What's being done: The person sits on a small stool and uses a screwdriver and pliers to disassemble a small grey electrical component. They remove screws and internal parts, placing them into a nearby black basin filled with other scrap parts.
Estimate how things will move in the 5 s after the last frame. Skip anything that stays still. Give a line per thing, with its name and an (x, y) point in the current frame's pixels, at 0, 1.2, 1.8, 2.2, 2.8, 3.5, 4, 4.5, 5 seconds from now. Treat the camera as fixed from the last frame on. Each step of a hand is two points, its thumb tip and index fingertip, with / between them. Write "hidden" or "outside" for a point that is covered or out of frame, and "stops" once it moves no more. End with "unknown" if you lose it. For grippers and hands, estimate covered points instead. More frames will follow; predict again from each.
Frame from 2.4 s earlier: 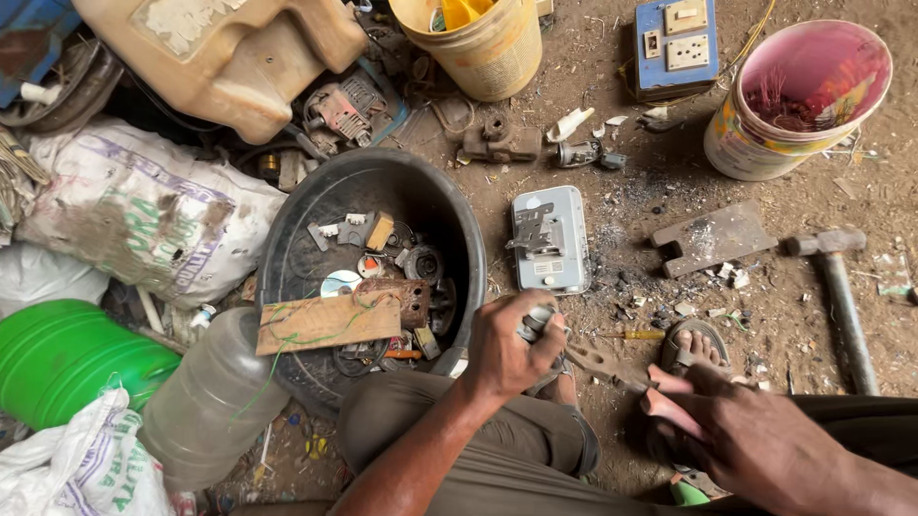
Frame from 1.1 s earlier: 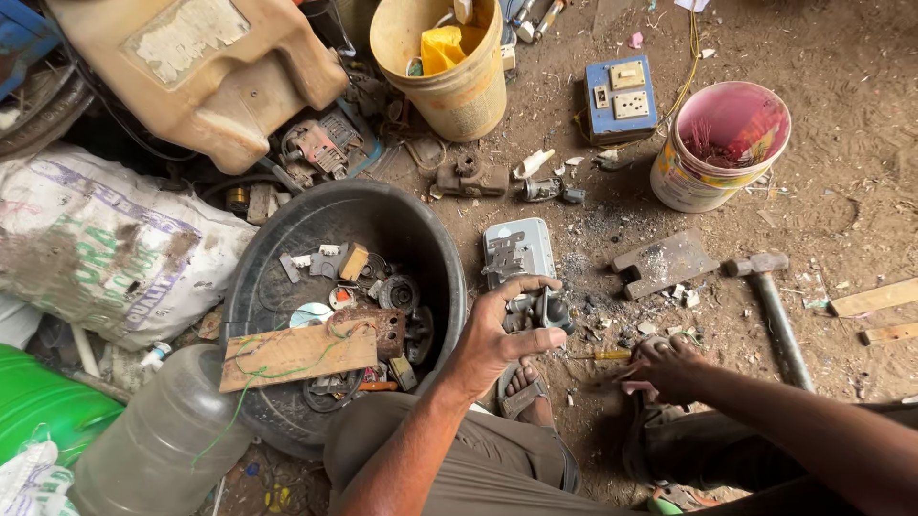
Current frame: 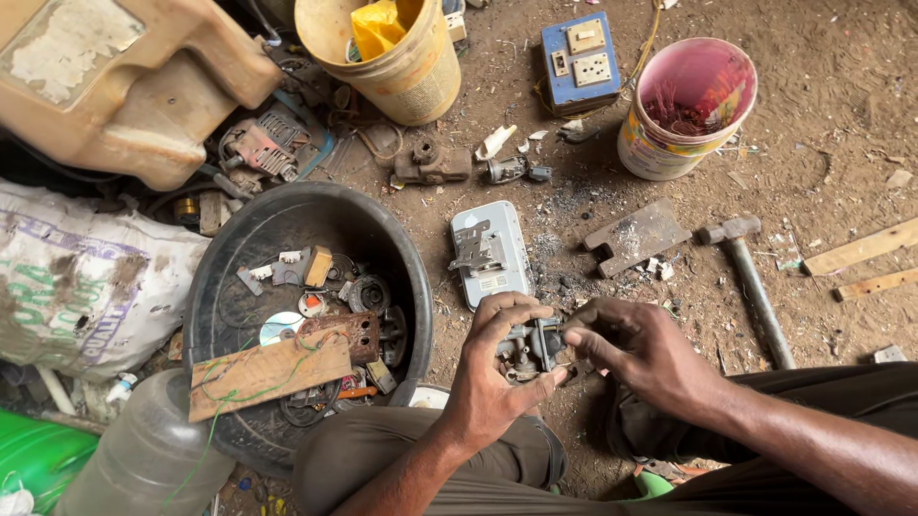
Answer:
grey metal carburetor-like component: (532, 350) (524, 344) (525, 348) (523, 348) (526, 347) (518, 342) (503, 323) (494, 351) (485, 356)
yellow-handled screwdriver: (571, 346) (571, 346) (571, 346) (571, 346) (571, 346) (571, 346) (571, 346) (571, 346) (548, 341)
left hand: (566, 378)/(547, 316) (547, 370)/(535, 327) (554, 376)/(539, 331) (556, 376)/(540, 330) (556, 375)/(539, 330) (547, 370)/(527, 324) (500, 341)/(492, 275) (469, 321)/(505, 306) (472, 324)/(493, 317)
right hand: (575, 343)/(573, 334) (579, 351)/(570, 325) (574, 349)/(571, 332) (572, 351)/(566, 331) (577, 355)/(573, 333) (582, 335)/(578, 304) (647, 208)/(642, 207) (597, 351)/(585, 338) (573, 346)/(562, 333)

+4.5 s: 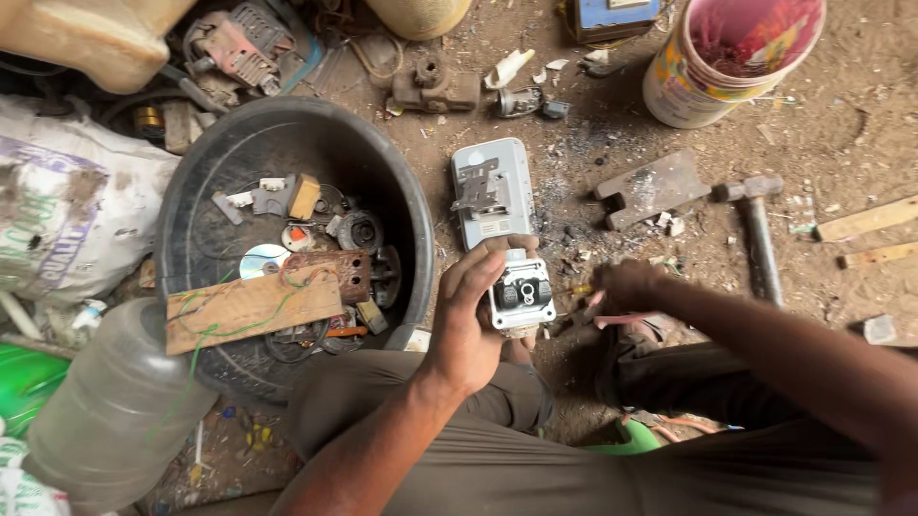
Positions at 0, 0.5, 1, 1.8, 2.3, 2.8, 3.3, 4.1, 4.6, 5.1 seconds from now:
grey metal carburetor-like component: (519, 292) (507, 298) (498, 295) (510, 301) (528, 316) (531, 317) (537, 299) stops
yellow-handled screwdriver: (575, 291) (561, 284) (608, 322) (605, 342) (603, 347) (611, 341) (620, 332) (637, 327) (630, 324) (627, 314)
left hand: (496, 259)/(533, 244) (496, 263)/(518, 256) (503, 273)/(508, 261) (536, 295)/(523, 268) (552, 314)/(532, 283) (548, 312)/(527, 275) (552, 293)/(539, 269) (554, 285)/(544, 273) (563, 288)/(547, 275) (568, 288)/(549, 275)
right hand: (602, 297)/(590, 284) (577, 291)/(566, 278) (640, 334)/(616, 292) (625, 353)/(614, 335) (621, 364)/(620, 363) (618, 370)/(600, 349) (652, 387)/(633, 316) (649, 362)/(632, 295) (662, 356)/(627, 301) (653, 355)/(625, 303)

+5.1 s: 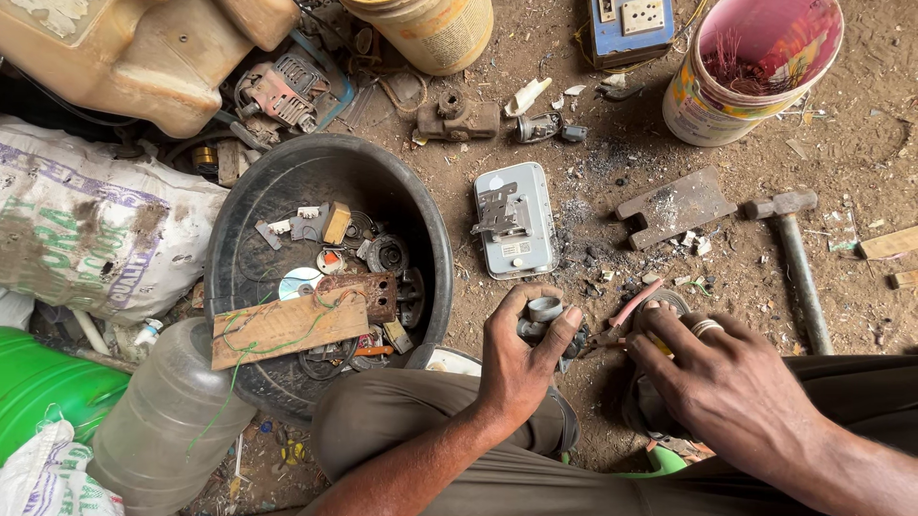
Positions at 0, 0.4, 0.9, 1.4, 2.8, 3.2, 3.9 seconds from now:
grey metal carburetor-like component: (552, 327) (555, 329) (563, 337) (557, 334) (578, 357) (574, 356) (556, 364)
yellow-handled screwdriver: (631, 343) (619, 340) (606, 338) (660, 327) hidden hidden (609, 353)
left hand: (578, 315)/(561, 302) (579, 316)/(563, 304) (586, 320)/(574, 311) (566, 309)/(566, 308) (577, 321)/(588, 322) (565, 322)/(582, 321) (554, 321)/(578, 331)
right hand: (672, 383)/(641, 330) (656, 380)/(623, 324) (616, 369)/(607, 335) (651, 341)/(642, 317) (610, 382)/(602, 339) (606, 390)/(600, 331) (661, 395)/(607, 330)

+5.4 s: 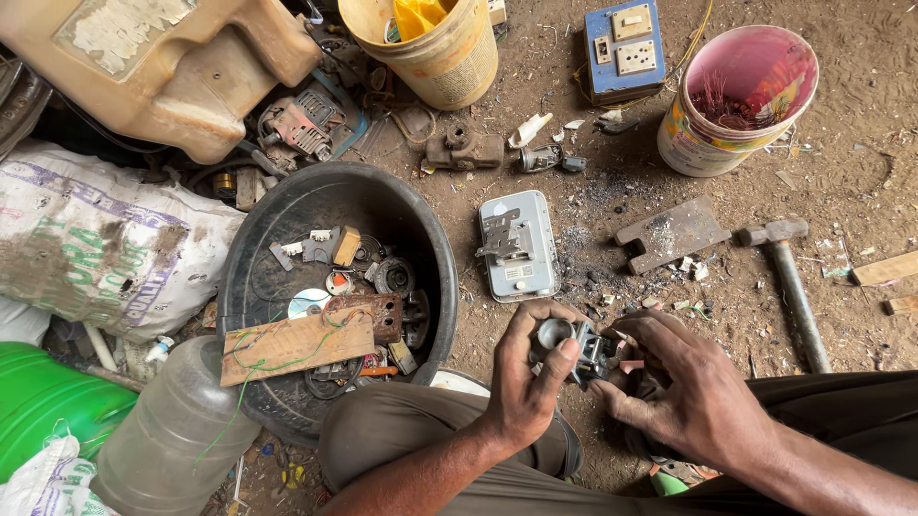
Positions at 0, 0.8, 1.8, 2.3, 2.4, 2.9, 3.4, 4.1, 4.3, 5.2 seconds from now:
grey metal carburetor-like component: (578, 351) (568, 359) (559, 364) (543, 374) (543, 380) (550, 389) stops
yellow-handled screwdriver: hidden hidden (640, 374) (596, 377) stops
left hand: (571, 343)/(569, 322) (545, 319)/(570, 320) (543, 328)/(562, 330) (532, 340)/(555, 340) (534, 336)/(560, 338) (541, 337)/(570, 347) stops
right hand: (600, 392)/(613, 330) (605, 387)/(607, 332) (605, 394)/(597, 335) (653, 406)/(612, 364) (643, 411)/(598, 363) (642, 410)/(607, 372) (647, 410)/(607, 371) stops

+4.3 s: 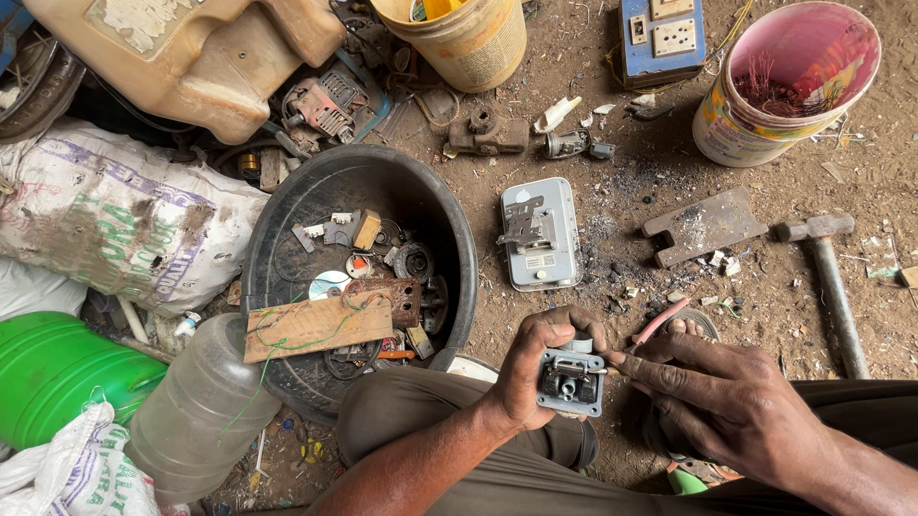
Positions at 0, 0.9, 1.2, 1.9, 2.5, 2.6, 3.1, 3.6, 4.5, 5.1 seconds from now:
grey metal carburetor-like component: (571, 380) (573, 377) (572, 377) (573, 377) (578, 381) (578, 378) (595, 394) (602, 415) (607, 423) (606, 424)
yellow-handled screwdriver: (614, 371) (614, 369) (615, 369) (616, 369) (620, 373) (618, 371) (628, 378) (627, 398) (622, 406) (618, 418)
left hand: (562, 327)/(598, 345) (563, 326)/(591, 342) (563, 325)/(591, 341) (564, 327)/(595, 343) (569, 331)/(595, 349) (569, 328)/(597, 343) (596, 351)/(607, 370) (604, 355)/(618, 370) (596, 360)/(609, 382) (607, 364)/(619, 380)
right hand: (672, 413)/(631, 364) (673, 413)/(634, 364) (663, 409)/(621, 355) (670, 410)/(634, 365) (675, 409)/(639, 373) (671, 407)/(637, 370) (678, 399)/(634, 359) (653, 415)/(629, 385) (642, 432)/(629, 396) (634, 431)/(630, 400)

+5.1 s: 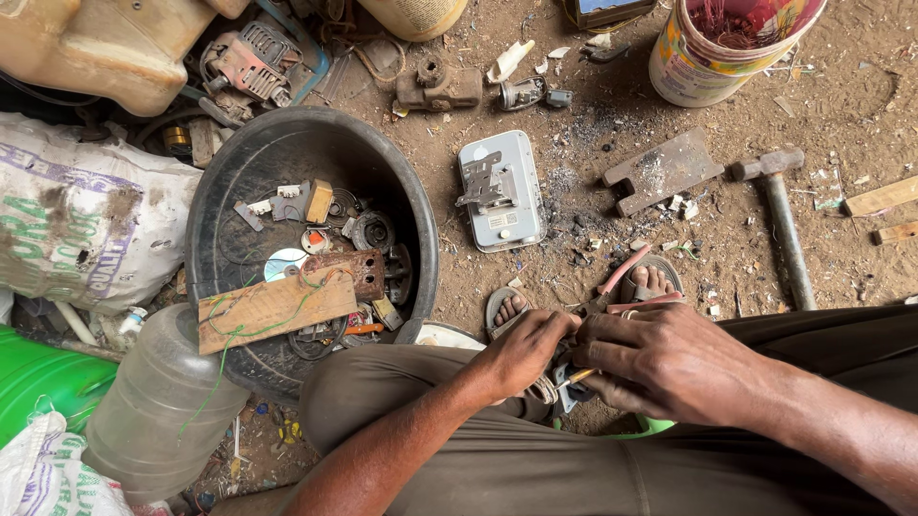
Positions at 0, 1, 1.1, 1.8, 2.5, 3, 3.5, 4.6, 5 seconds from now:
grey metal carburetor-like component: (572, 381) (568, 363) (568, 362) (549, 342) (540, 330) (543, 325) (515, 334) (519, 288) (502, 285)
pink-handled pliers: (605, 295) (605, 295) (605, 295) (605, 295) (605, 295) (605, 295) (605, 295) (605, 295) (572, 316)
yellow-handled screwdriver: (581, 376) (566, 367) (570, 364) (568, 340) (530, 356) (513, 373) (545, 402) (592, 260) (604, 266)
left hand: (569, 323)/(582, 336) (553, 297)/(576, 329) (554, 302)/(573, 332) (545, 296)/(548, 317) (523, 287)/(523, 309) (513, 279)/(538, 302) (497, 278)/(517, 296) (489, 287)/(518, 258) (470, 269)/(513, 229)
right hand: (597, 387)/(591, 357) (591, 402)/(565, 345) (594, 401)/(570, 347) (640, 366)/(594, 306) (607, 358)/(586, 319) (601, 346)/(590, 318) (635, 357)/(596, 321) (602, 271)/(593, 266) (603, 323)/(595, 297)

